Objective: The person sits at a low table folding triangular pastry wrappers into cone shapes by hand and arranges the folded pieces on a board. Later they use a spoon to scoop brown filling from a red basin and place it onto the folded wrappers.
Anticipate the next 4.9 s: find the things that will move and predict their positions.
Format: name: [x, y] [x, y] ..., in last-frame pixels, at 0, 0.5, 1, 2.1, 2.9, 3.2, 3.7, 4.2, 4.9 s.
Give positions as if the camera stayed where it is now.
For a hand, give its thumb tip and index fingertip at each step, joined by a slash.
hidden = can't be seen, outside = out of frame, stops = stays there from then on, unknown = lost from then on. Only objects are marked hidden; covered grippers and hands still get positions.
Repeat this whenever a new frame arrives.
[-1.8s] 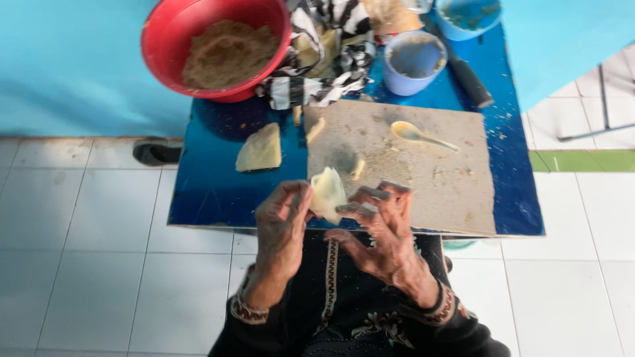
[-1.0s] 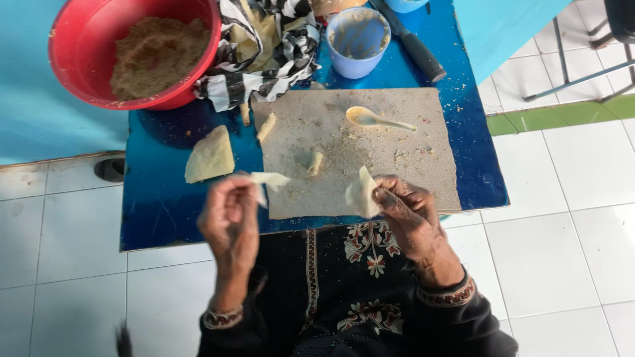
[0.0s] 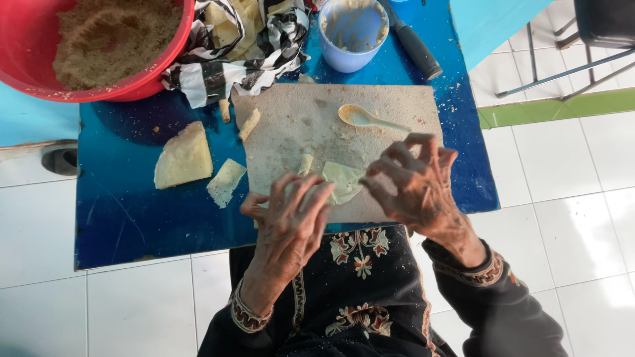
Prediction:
left hand: [321, 212]/[326, 189] [345, 214]/[332, 183] [351, 223]/[329, 182] [338, 212]/[320, 194] [332, 204]/[319, 199] [325, 204]/[316, 197] [327, 203]/[315, 193] [326, 205]/[314, 199] [328, 202]/[317, 191]
right hand: [364, 186]/[372, 175] [359, 77]/[362, 36] [351, 74]/[363, 53] [358, 184]/[342, 161] [378, 186]/[354, 168] [353, 191]/[330, 171] [365, 189]/[345, 176] [363, 202]/[339, 180] [379, 126]/[377, 114]

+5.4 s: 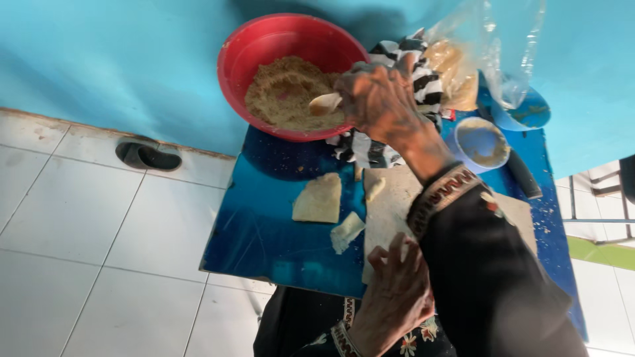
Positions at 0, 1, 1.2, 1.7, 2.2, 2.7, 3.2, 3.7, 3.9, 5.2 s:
cream plastic spoon: [329, 102] [436, 187] [465, 254] [443, 263] [444, 266] [469, 184] [318, 121] [318, 121] [318, 121] hidden
thin pastry wrapper: [451, 270] [451, 270] [451, 270] [451, 270] [451, 270] [451, 270] [451, 270] [451, 270] [447, 274] [461, 280]
left hand: [435, 288]/[431, 255] [415, 278]/[416, 265] [419, 292]/[417, 276] [415, 293]/[411, 273] [416, 294]/[411, 274] [417, 286]/[411, 273] [415, 285]/[411, 270] [407, 292]/[397, 273] [407, 289]/[403, 282] [413, 285]/[418, 274]
right hand: [348, 95]/[351, 79] [468, 185]/[463, 183] [493, 251]/[485, 247] [475, 270]/[473, 260] [475, 269]/[475, 261] [515, 196]/[497, 189] [378, 142]/[379, 116] [449, 274]/[456, 261] [443, 273]/[450, 266] [435, 290]/[433, 277]

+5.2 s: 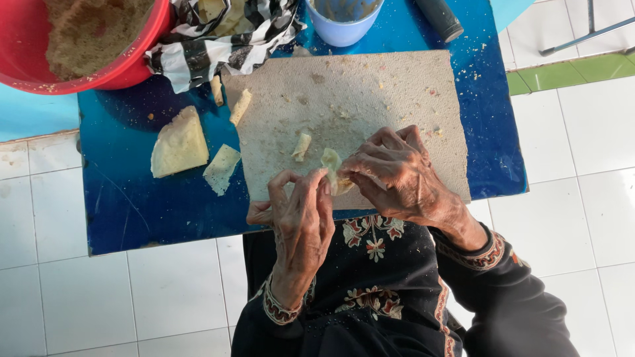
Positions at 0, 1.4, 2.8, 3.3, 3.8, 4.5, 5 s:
thin pastry wrapper: [335, 173] [327, 169] [325, 155] [325, 153] [311, 146] [271, 157] [262, 136]
small pastry roll: [302, 146] [302, 146] [302, 146] [302, 146] [302, 146] [293, 133] [286, 124]
left hand: [326, 187]/[323, 175] [335, 179]/[329, 170] [328, 179]/[326, 160] [326, 171]/[325, 151] [306, 166]/[294, 139] [240, 155]/[212, 133] [237, 109]/[222, 84]
right hand: [353, 184]/[343, 172] [339, 181]/[342, 164] [344, 173]/[339, 155] [343, 170]/[340, 150] [339, 165]/[328, 136] [312, 159]/[292, 139] [297, 141]/[291, 130]

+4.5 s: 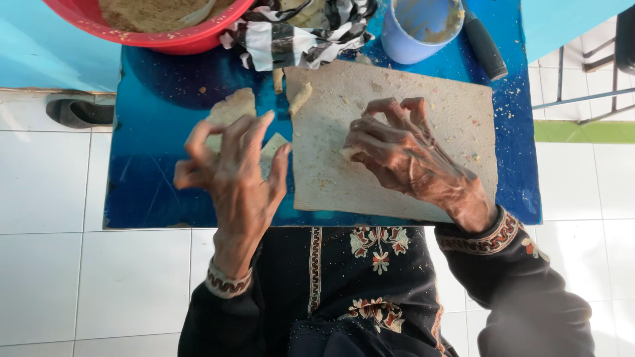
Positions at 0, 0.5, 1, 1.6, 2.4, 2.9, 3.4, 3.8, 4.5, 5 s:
thin pastry wrapper: [349, 155] [339, 133] [348, 150] [401, 181] hidden hidden hidden hidden hidden hidden
small pastry roll: [351, 136] [349, 126] [360, 143] [414, 177] hidden hidden hidden hidden hidden hidden
small pastry roll: [300, 98] [300, 98] [286, 64] [439, 199] hidden hidden hidden hidden hidden hidden
stack of triangular pastry wrappers: [230, 111] [230, 111] [230, 111] [230, 111] [230, 111] [230, 111] [230, 111] [243, 116] [239, 106] [262, 148]
left hand: [289, 149]/[270, 122] [283, 103]/[278, 75] [278, 83]/[261, 35] [395, 209]/[406, 199] [295, 289]/[295, 262] [282, 290]/[280, 262] [253, 224]/[237, 204] [247, 147]/[240, 119] [251, 135]/[236, 111] [256, 164]/[254, 139]
right hand: [357, 165]/[345, 142] [347, 145]/[340, 133] [359, 161]/[348, 148] [415, 194]/[400, 186] [492, 194]/[485, 194] [487, 178]/[472, 181] [571, 181]/[551, 170] [326, 161]/[320, 150] [276, 121]/[243, 99] [299, 151]/[274, 103]

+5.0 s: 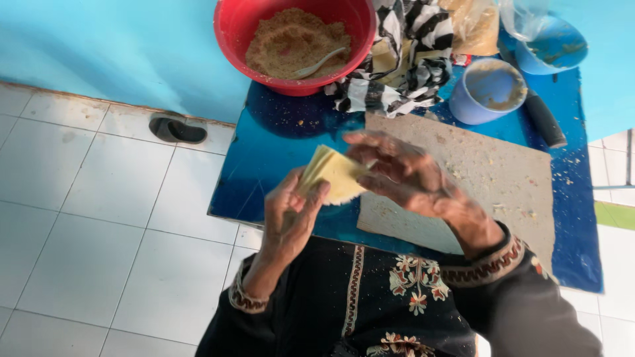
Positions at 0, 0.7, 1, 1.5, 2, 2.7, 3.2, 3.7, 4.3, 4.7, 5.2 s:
stack of triangular pastry wrappers: [333, 176] [410, 239] [414, 243] [401, 252] [398, 263] [364, 255] [407, 255] [402, 260] [401, 263] [399, 266] [402, 269]
triangular pastry wrapper: hidden hidden hidden [418, 264] [436, 250] [462, 195] [471, 202] stops
triangular pastry wrapper: hidden hidden hidden hidden hidden hidden hidden [419, 263] [416, 270] [434, 266] [455, 264]
left hand: [325, 188]/[325, 169] [391, 249]/[396, 229] [412, 270]/[406, 240] [409, 278]/[402, 245] [392, 276]/[389, 251] [354, 272]/[351, 249] [403, 287]/[397, 247] [410, 284]/[402, 252] [417, 293]/[405, 255] [408, 282]/[398, 259] [406, 285]/[396, 259]
right hand: [364, 183]/[351, 143] [421, 275]/[425, 255] [425, 284]/[437, 260] [431, 265]/[425, 259] [443, 262]/[440, 246] [464, 213]/[464, 202] [420, 294]/[423, 273] [434, 269]/[428, 255] [430, 279]/[425, 266] [453, 271]/[434, 263] [470, 286]/[454, 264]

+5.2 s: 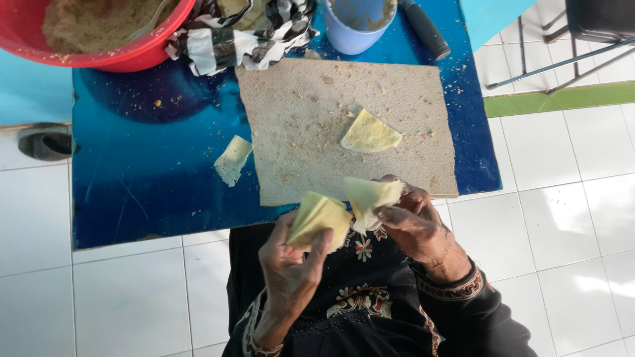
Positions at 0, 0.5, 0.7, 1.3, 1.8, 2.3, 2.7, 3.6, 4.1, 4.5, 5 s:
stack of triangular pastry wrappers: [319, 222] [293, 198] [245, 180] [225, 178] stops
triangular pastry wrapper: [370, 199] [378, 208] [368, 207] [345, 207] [330, 205] [331, 209] [337, 218] [365, 202] [328, 157] [316, 154] [316, 154]
pale thin pastry wrapper: hidden hidden hidden hidden hidden hidden hidden [329, 232] [300, 242] [305, 241] [342, 182]
left hand: [329, 235]/[315, 212] [301, 205]/[273, 176] [250, 182]/[217, 157] [337, 226]/[336, 215] [336, 229]/[328, 216] [345, 235]/[336, 220] [336, 231]/[333, 216] [306, 236]/[317, 218] [287, 235]/[294, 228] [291, 240]/[299, 228] [316, 223]/[311, 199]
right hand: [386, 216]/[370, 199] [397, 215]/[378, 190] [387, 208]/[373, 198] [371, 208]/[361, 193] [338, 231]/[343, 213] [348, 227]/[347, 217] [345, 249]/[346, 220] [395, 188]/[386, 175] [335, 151]/[330, 138] [316, 241]/[305, 215] [360, 170]/[364, 163]

